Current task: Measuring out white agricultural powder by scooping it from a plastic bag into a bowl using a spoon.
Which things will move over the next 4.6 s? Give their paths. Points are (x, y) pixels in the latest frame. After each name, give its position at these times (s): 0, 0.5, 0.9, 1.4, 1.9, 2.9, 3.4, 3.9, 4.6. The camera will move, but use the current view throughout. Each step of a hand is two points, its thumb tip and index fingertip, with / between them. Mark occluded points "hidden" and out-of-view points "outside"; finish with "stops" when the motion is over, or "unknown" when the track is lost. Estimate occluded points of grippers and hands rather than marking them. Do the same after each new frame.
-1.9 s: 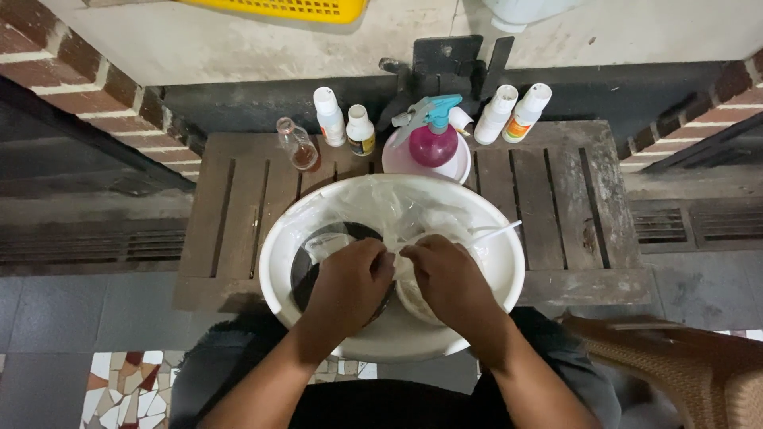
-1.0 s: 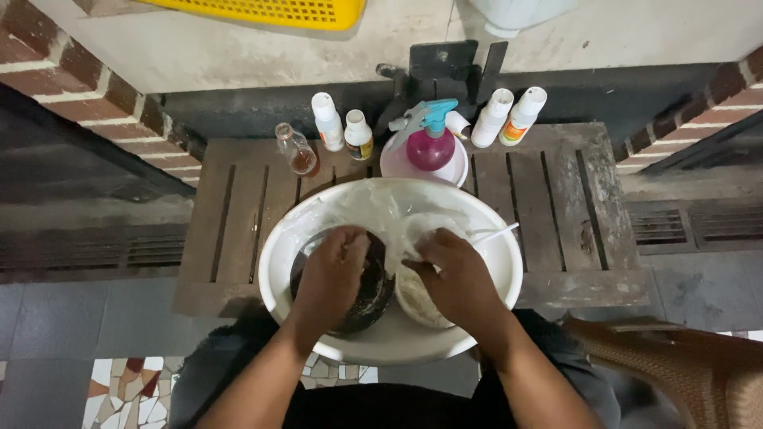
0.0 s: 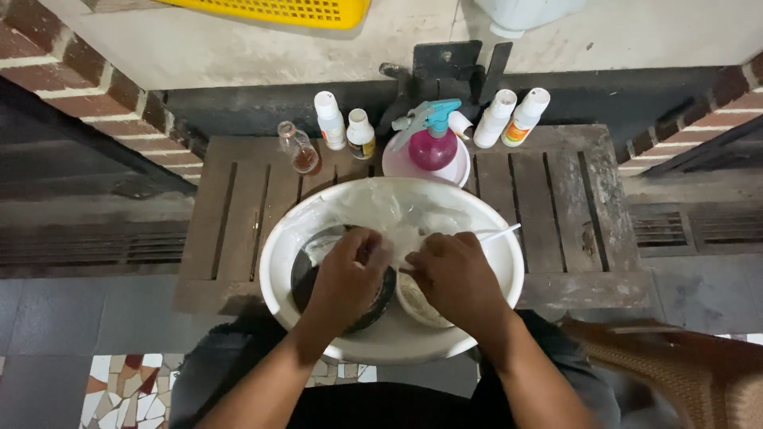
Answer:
white plastic spoon: (483, 240) (483, 240) (483, 240) (483, 240) (483, 240) (468, 243) (453, 238) stops
small clear plastic bag: (402, 250) (398, 255) (400, 257) (397, 257) (397, 261) (385, 265) (387, 266) (385, 266) (385, 272)
left hand: (387, 244)/(383, 243) (386, 256)/(386, 247) (394, 260)/(395, 250) (394, 263)/(397, 249) (390, 267)/(395, 247) (379, 270)/(382, 260) (382, 271)/(388, 257) (375, 273)/(382, 254) (379, 276)/(387, 263)
right hand: (412, 268)/(413, 262) (407, 259)/(413, 264) (406, 270)/(409, 274) (406, 269)/(406, 269) (405, 267)/(409, 263) (499, 228)/(502, 218) (451, 229)/(443, 229) (465, 225)/(457, 227) (469, 224)/(457, 226)

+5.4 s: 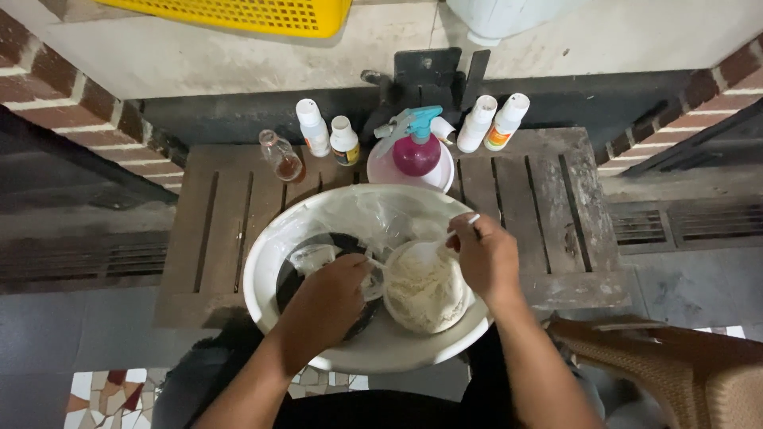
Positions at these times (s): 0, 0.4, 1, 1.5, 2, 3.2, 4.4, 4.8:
white plastic spoon: (446, 240) (460, 235) (405, 269) (396, 272) hidden (441, 238) stops
left hand: (354, 284)/(372, 271) (355, 285)/(372, 259) (356, 288)/(377, 259) (355, 288)/(367, 276) (364, 286)/(386, 260) (357, 274)/(366, 256) (369, 285)/(378, 264) (359, 290)/(377, 267)
right hand: (460, 223)/(449, 235) (485, 212)/(471, 229) (398, 262)/(394, 268) (401, 275)/(392, 272) (383, 281)/(388, 278) (453, 222)/(470, 224) (445, 225)/(447, 216) (449, 228)/(450, 221)

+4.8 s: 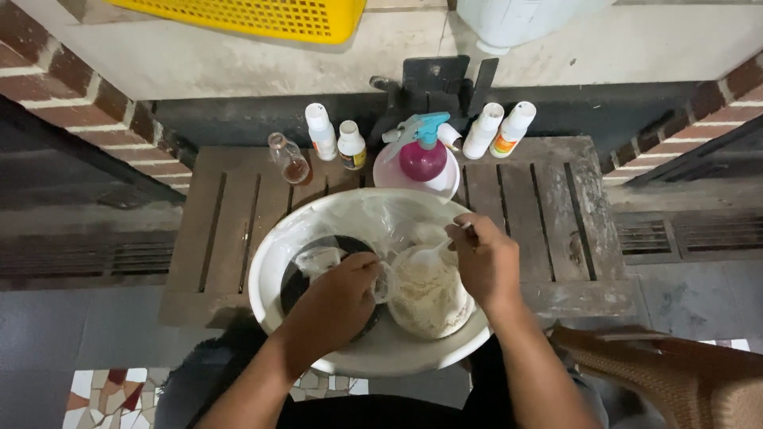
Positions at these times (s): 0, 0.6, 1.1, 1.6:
right hand: (454, 231)/(455, 224) (456, 227)/(454, 223) (453, 225)/(455, 217) (469, 221)/(465, 222)

